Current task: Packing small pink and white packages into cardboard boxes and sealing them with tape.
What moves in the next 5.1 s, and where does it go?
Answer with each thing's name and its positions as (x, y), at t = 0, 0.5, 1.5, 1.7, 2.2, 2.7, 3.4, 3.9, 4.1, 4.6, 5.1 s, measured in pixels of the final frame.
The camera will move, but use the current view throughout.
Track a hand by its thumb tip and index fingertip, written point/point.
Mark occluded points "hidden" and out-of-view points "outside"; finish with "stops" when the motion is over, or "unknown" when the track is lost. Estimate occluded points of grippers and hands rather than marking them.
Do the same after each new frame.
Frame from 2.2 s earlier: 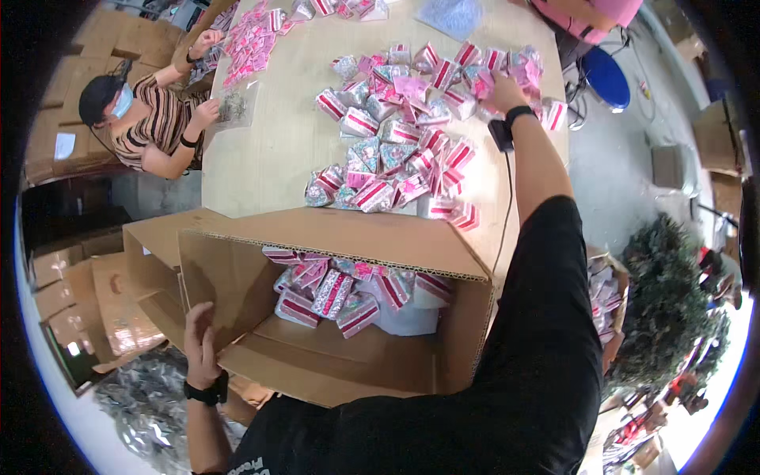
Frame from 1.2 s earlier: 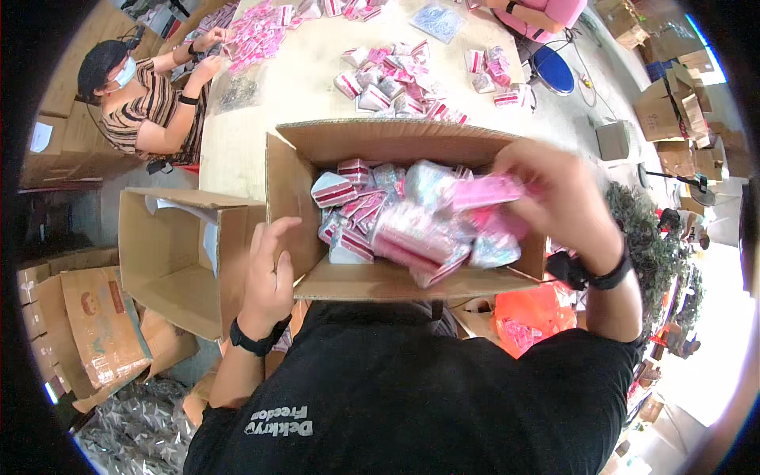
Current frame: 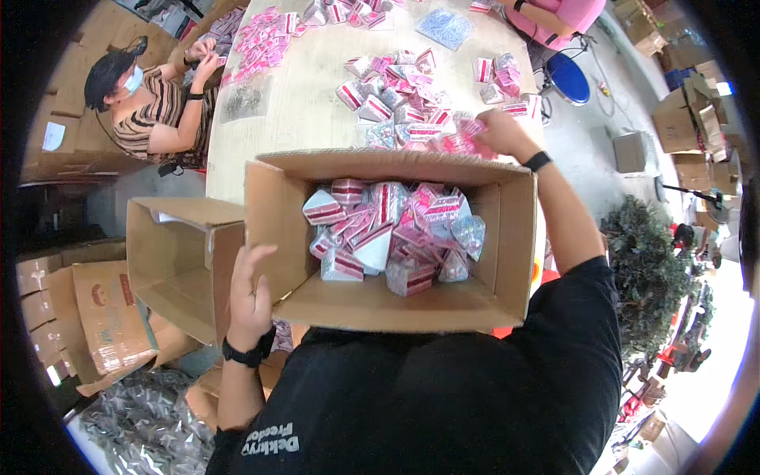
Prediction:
cardboard packing box: (389, 241) (376, 248) (355, 250) (367, 257) (352, 262) (380, 230) (382, 233) (385, 226) (383, 230) (374, 257) (372, 234)
bunch of pink and white packages: (457, 140) (442, 150) (344, 225) (349, 234) (328, 265) hidden hidden hidden hidden hidden hidden
left hand: (260, 282)/(268, 250) (276, 262)/(283, 235) (273, 264)/(278, 236) (275, 265)/(281, 237) (260, 271)/(254, 244) (350, 259)/(322, 252) (347, 320)/(331, 287) (328, 238)/(289, 182) (318, 242)/(283, 183) (339, 259)/(328, 181) (311, 226)/(299, 147)
right hand: (479, 136)/(480, 125) (638, 32)/outside (382, 229)/(401, 202) (361, 260)/(356, 216) (498, 173)/(524, 178) (448, 275)/(457, 286) (459, 218)/(468, 238) (451, 251)/(493, 206) (450, 269)/(484, 219) (430, 286)/(506, 244) (399, 261)/(457, 204)

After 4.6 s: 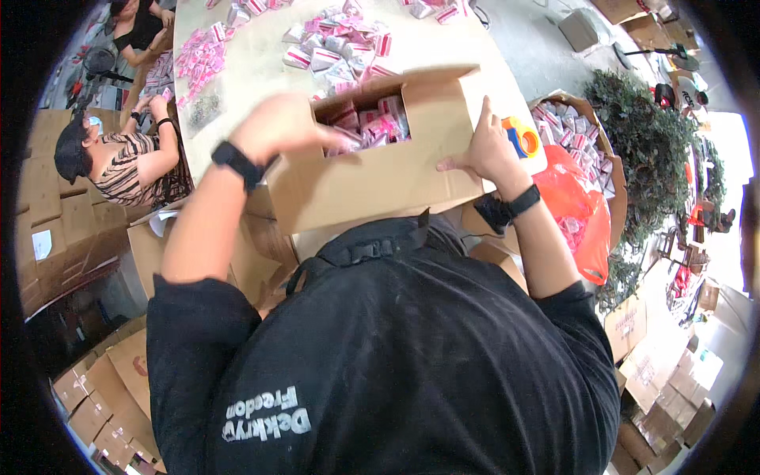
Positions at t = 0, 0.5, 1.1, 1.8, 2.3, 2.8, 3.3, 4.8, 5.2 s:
cardboard packing box: (378, 152) (368, 139) (369, 159) (373, 167) (353, 160) (344, 172) (361, 162) (374, 162) (378, 156)
blue and orange tape dispenser: (520, 138) (520, 138) (510, 132) (405, 93) (366, 170) (360, 170) (311, 191) hidden (523, 158)
left hand: (345, 159)/(309, 107) (309, 158)/(273, 99) (292, 192)/(264, 134) (315, 199)/(279, 134) (325, 174)/(305, 161) (288, 190)/(300, 189) (290, 185)/(288, 184) (414, 192)/(375, 128) (475, 168)/(474, 131)
right hand: (442, 166)/(493, 102) (403, 154)/(432, 85) (497, 142)/(508, 147) (440, 78)/(431, 91) (391, 182)/(385, 161) (376, 181)/(402, 157) (314, 189)/(351, 159) (478, 149)/(482, 142) (531, 155)/(527, 165)

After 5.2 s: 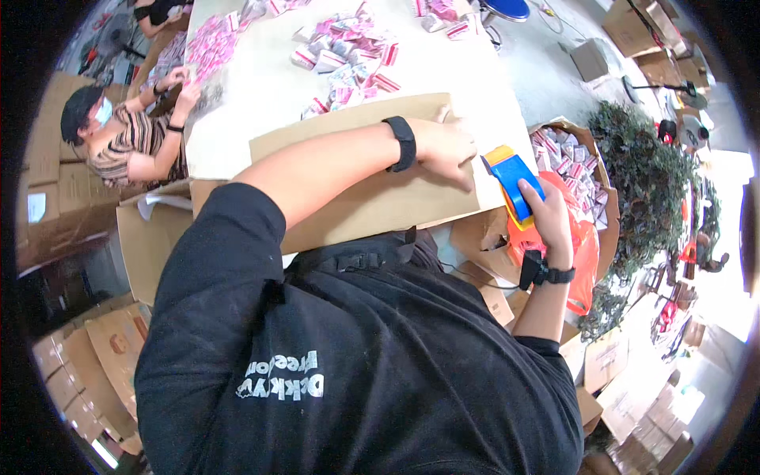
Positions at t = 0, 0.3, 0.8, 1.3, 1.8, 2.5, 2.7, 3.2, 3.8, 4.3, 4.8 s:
cardboard packing box: (366, 169) (384, 173) (384, 173) (381, 172) (365, 160) (366, 157) (364, 162) (360, 171) (381, 174) (499, 143) (499, 143)
blue and orange tape dispenser: (513, 184) (501, 197) (497, 240) (485, 249) (488, 241) (504, 298) (492, 303) (491, 306) (495, 261) (574, 210) (494, 245)
left hand: (463, 190)/(467, 152) (510, 140)/(502, 155) (454, 71)/(449, 76) (441, 95)/(426, 93) (465, 206)/(462, 174) (478, 212)/(473, 187) (482, 175)/(475, 161) (435, 117)/(399, 111) (305, 184)/(292, 199) (432, 189)/(438, 196) (472, 198)/(466, 211)
right hand: (521, 181)/(517, 191) (507, 215)/(512, 203) (509, 248)/(497, 255) (497, 241)/(491, 267) (488, 245)/(503, 262) (510, 291)/(514, 304) (499, 297)/(503, 309) (492, 303)/(496, 304) (497, 259)/(495, 267) (584, 213)/(571, 219) (505, 260)/(504, 254)

